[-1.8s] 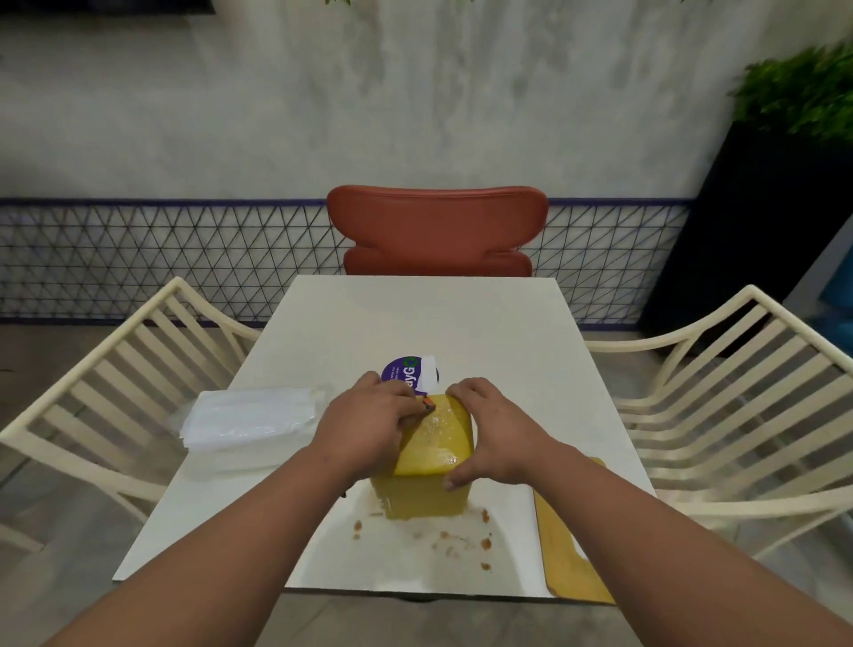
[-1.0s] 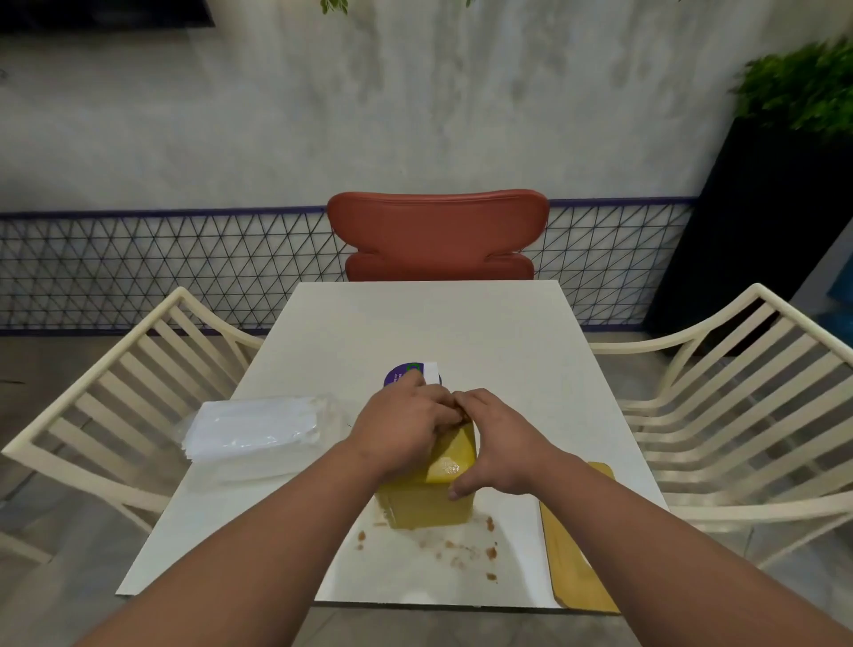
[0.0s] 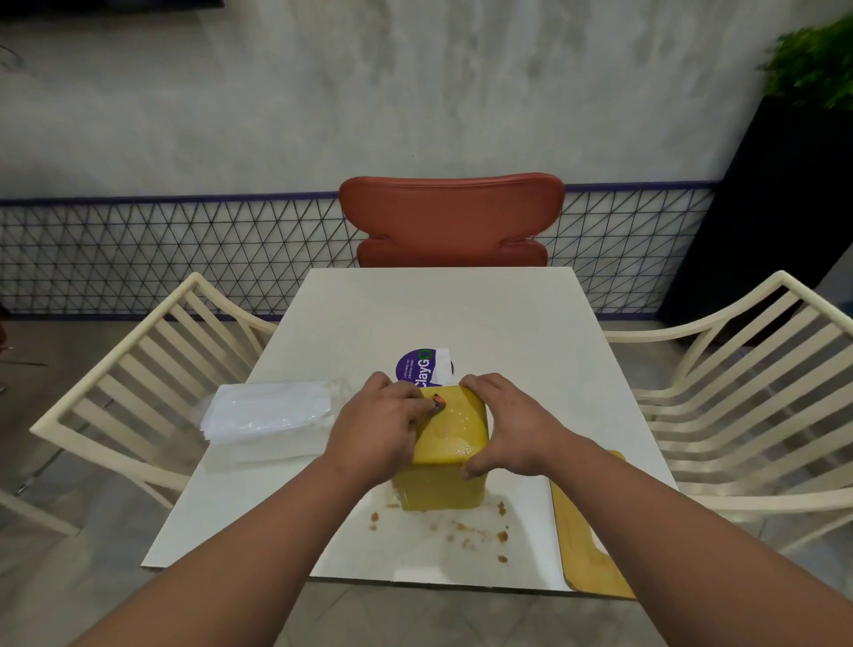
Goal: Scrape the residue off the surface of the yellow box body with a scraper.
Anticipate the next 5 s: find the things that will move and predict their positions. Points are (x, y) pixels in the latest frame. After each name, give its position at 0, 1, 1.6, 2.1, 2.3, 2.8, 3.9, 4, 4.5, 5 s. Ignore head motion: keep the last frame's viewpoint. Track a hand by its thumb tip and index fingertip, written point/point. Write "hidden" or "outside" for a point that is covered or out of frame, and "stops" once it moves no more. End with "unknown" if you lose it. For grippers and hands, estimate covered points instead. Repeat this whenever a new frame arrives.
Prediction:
yellow box body: (441, 448) (441, 473) (438, 453) (439, 451) (461, 452) (445, 451) (425, 456) (425, 456) (437, 455) (441, 483)
scraper with dark cloth: (436, 402) (484, 433) (341, 493) (365, 507) (430, 493) (402, 500) (376, 490) (362, 489) (341, 495) (359, 518)
left hand: (418, 413)/(439, 406) (470, 436)/(485, 438) (411, 418)/(424, 415) (417, 414)/(418, 418) (443, 387)/(448, 382) (397, 404)/(400, 409) (371, 407)/(376, 409) (356, 413)/(361, 414) (336, 430)/(342, 435) (353, 457)/(358, 465)
right hand: (460, 475)/(461, 375) (465, 480)/(457, 385) (466, 482)/(459, 379) (464, 478)/(459, 378) (464, 479)/(458, 383) (465, 480)/(459, 380) (410, 475)/(394, 375) (418, 469)/(398, 375) (500, 510)/(500, 411) (498, 539)/(498, 431)

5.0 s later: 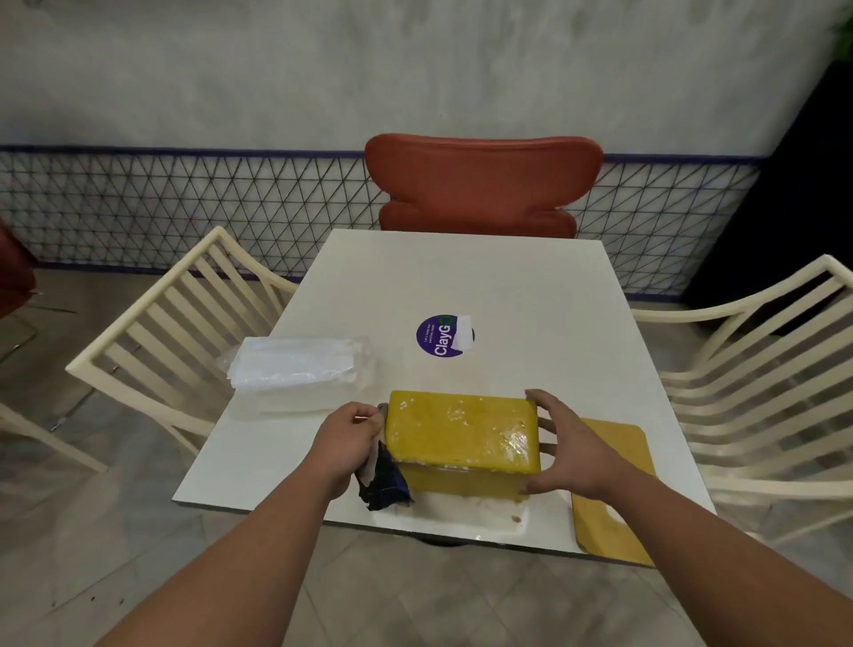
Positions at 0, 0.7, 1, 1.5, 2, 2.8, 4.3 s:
scraper with dark cloth: (381, 471) (349, 477) (431, 403) (422, 400) (437, 427) (428, 409) (331, 517)
left hand: (377, 413)/(381, 421) (388, 397)/(394, 394) (431, 407)/(438, 400) (418, 396)/(426, 395) (430, 425)/(438, 428) (424, 407)/(435, 405) (391, 441)/(400, 436)
right hand: (518, 499)/(522, 398) (465, 479)/(458, 393) (464, 483)/(459, 397) stops

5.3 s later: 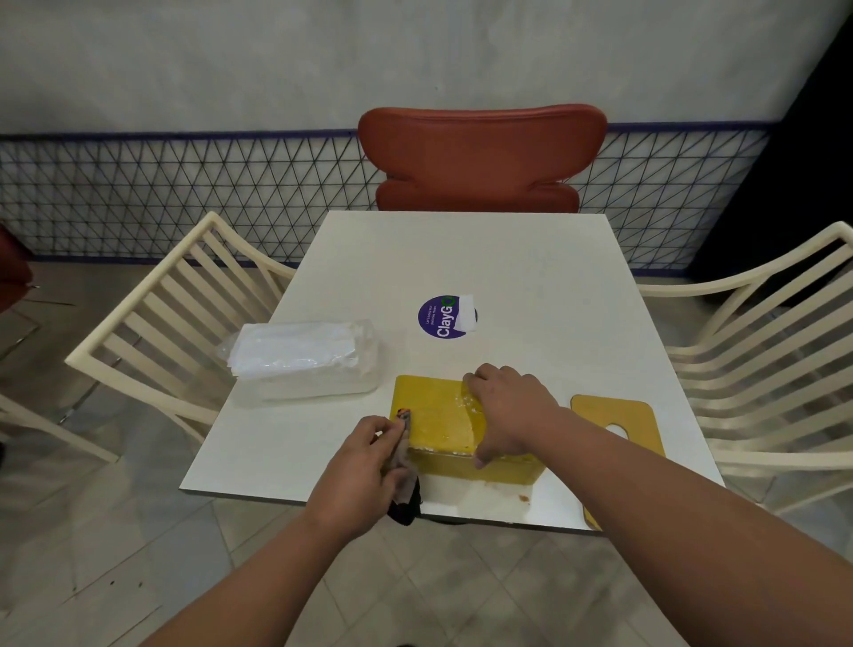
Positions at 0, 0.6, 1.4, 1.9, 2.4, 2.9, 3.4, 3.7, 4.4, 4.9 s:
scraper with dark cloth: (404, 479) (414, 477) (443, 481) (413, 443) (428, 446) (415, 433) (405, 405) (431, 460) (469, 383) (460, 386)
left hand: (407, 459)/(405, 409) (416, 466)/(419, 432) (444, 460)/(446, 442) (415, 396)/(422, 376) (442, 397)/(436, 377) (424, 387)/(423, 366) (406, 363)/(405, 349) (441, 420)/(442, 401) (454, 386)/(480, 375) (451, 387)/(469, 386)
right hand: (471, 464)/(462, 376) (472, 465)/(463, 377) (472, 461)/(462, 376) (473, 466)/(462, 378) (474, 464)/(462, 377) (473, 463)/(462, 374) (474, 465)/(463, 375) (472, 465)/(462, 377) (493, 468)/(496, 377) (495, 467)/(498, 376)

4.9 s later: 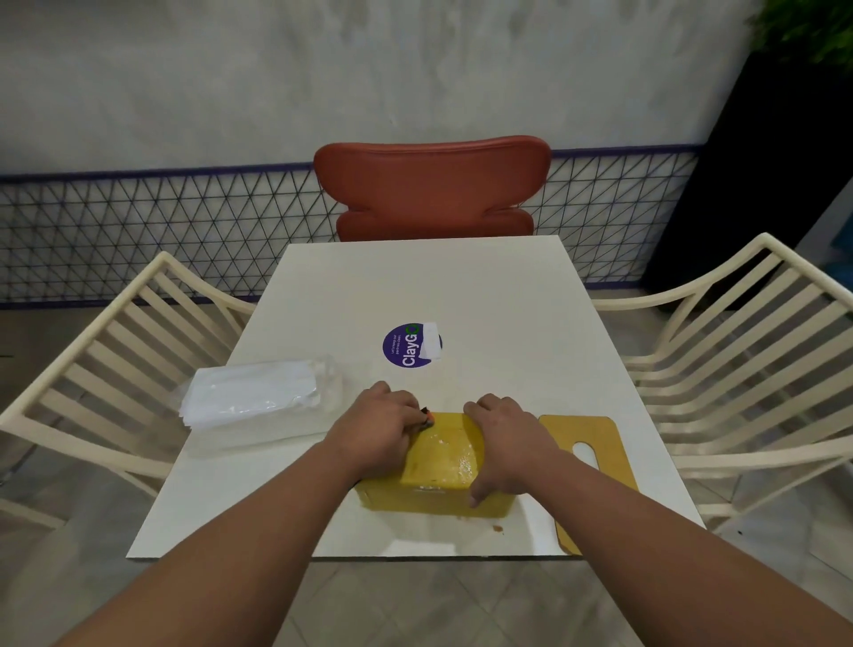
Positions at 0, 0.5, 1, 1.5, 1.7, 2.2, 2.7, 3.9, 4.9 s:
yellow box body: (437, 463) (440, 463) (439, 463) (434, 462) (436, 462) (426, 446) (427, 444) (439, 462) (442, 463)
scraper with dark cloth: (424, 419) (435, 432) (431, 440) (398, 462) (398, 463) (447, 524) (445, 526) (409, 508) (415, 479)
left hand: (414, 421)/(433, 418) (438, 436)/(441, 436) (430, 442)/(442, 441) (400, 477)/(406, 456) (385, 516)/(399, 456) (452, 504)/(448, 481) (453, 507)/(445, 488) (419, 443)/(431, 423) (438, 410)/(451, 404)
right hand: (463, 501)/(461, 405) (463, 500)/(462, 403) (465, 502)/(462, 406) (463, 502)/(460, 404) (465, 501)/(461, 404) (466, 501)/(461, 407) (468, 501)/(461, 408) (468, 502)/(461, 408) (479, 496)/(480, 400)

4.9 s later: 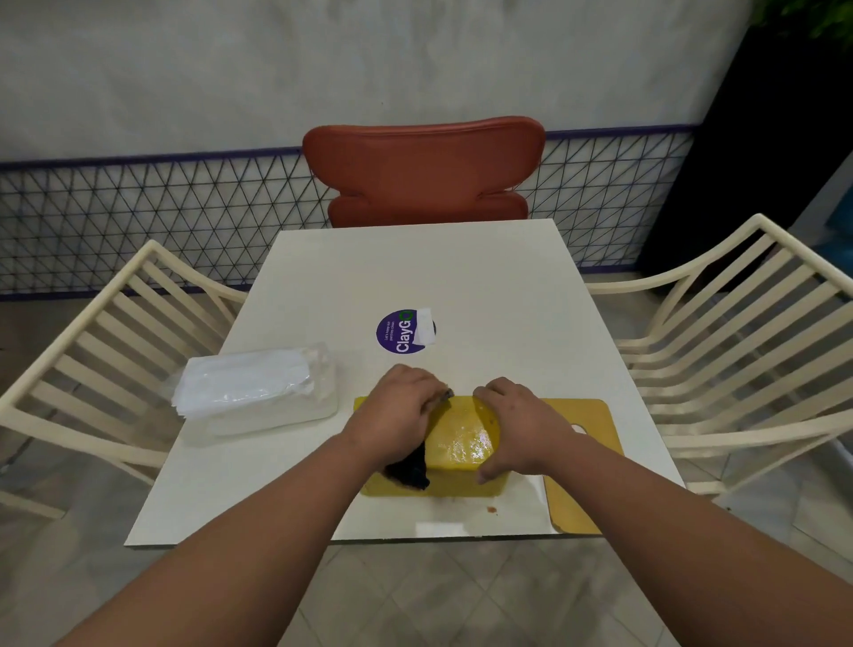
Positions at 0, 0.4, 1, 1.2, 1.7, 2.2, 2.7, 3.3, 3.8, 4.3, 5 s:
yellow box body: (436, 447) (432, 447) (448, 450) (433, 446) (448, 451) (452, 461) (416, 427) (442, 446) (418, 430) (421, 436) (437, 448)
scraper with dark cloth: (409, 463) (376, 475) (412, 492) (392, 479) (425, 462) (434, 471) (429, 497) (424, 469) (489, 473) (505, 485) (430, 453)
left hand: (431, 395)/(444, 389) (419, 412)/(432, 412) (454, 424)/(469, 413) (412, 403)/(424, 398) (466, 395)/(479, 392) (478, 411)/(500, 405) (481, 441)/(500, 439) (445, 472)/(446, 408) (495, 483)/(509, 423) (498, 488)/(521, 474) (420, 432)/(434, 393)
right hand: (472, 479)/(473, 385) (472, 480)/(473, 385) (473, 478)/(473, 384) (474, 480)/(476, 382) (487, 480)/(495, 386) (488, 478)/(495, 389) (489, 476)/(494, 385) (489, 479)/(494, 383) (496, 489)/(493, 397) (513, 504)/(494, 382) (473, 469)/(478, 383)

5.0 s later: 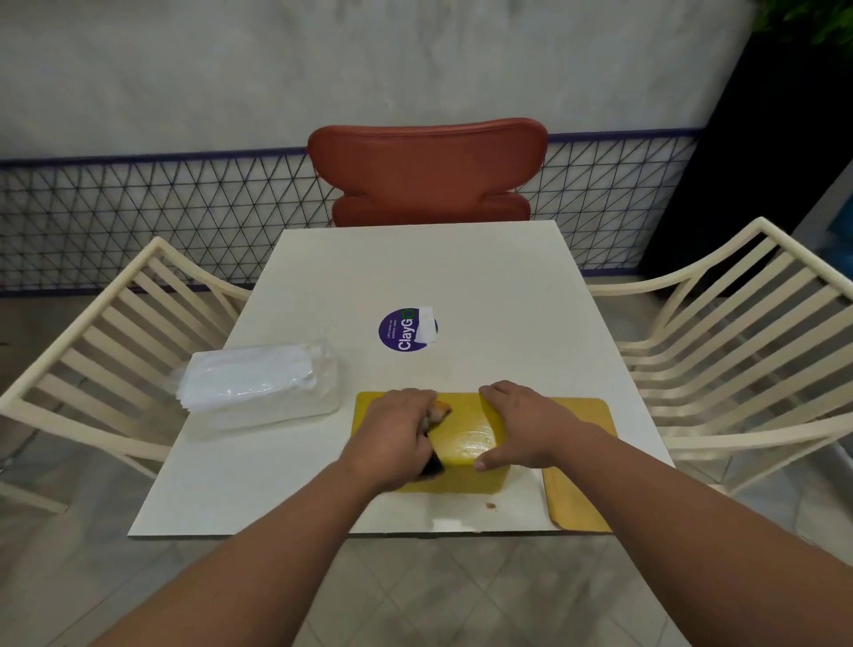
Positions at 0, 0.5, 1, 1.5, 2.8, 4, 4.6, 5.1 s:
yellow box body: (437, 443) (434, 437) (425, 446) (396, 397) (438, 401) (445, 397) (446, 382) (437, 403)
scraper with dark cloth: (431, 447) (413, 450) (310, 469) (306, 439) (367, 430) (362, 394) (382, 399) (356, 438)
left hand: (421, 426)/(435, 388) (383, 451)/(420, 451) (319, 425)/(315, 421) (303, 417)/(303, 400) (399, 354)/(400, 351) (431, 424)/(453, 421) (457, 428)/(479, 424) (399, 360)/(401, 356)
right hand: (472, 463)/(478, 379) (474, 467)/(478, 383) (368, 477)/(369, 378) (420, 423)/(410, 328) (469, 430)/(456, 335) (469, 425)/(454, 334) (471, 428)/(454, 339) (464, 433)/(455, 335)

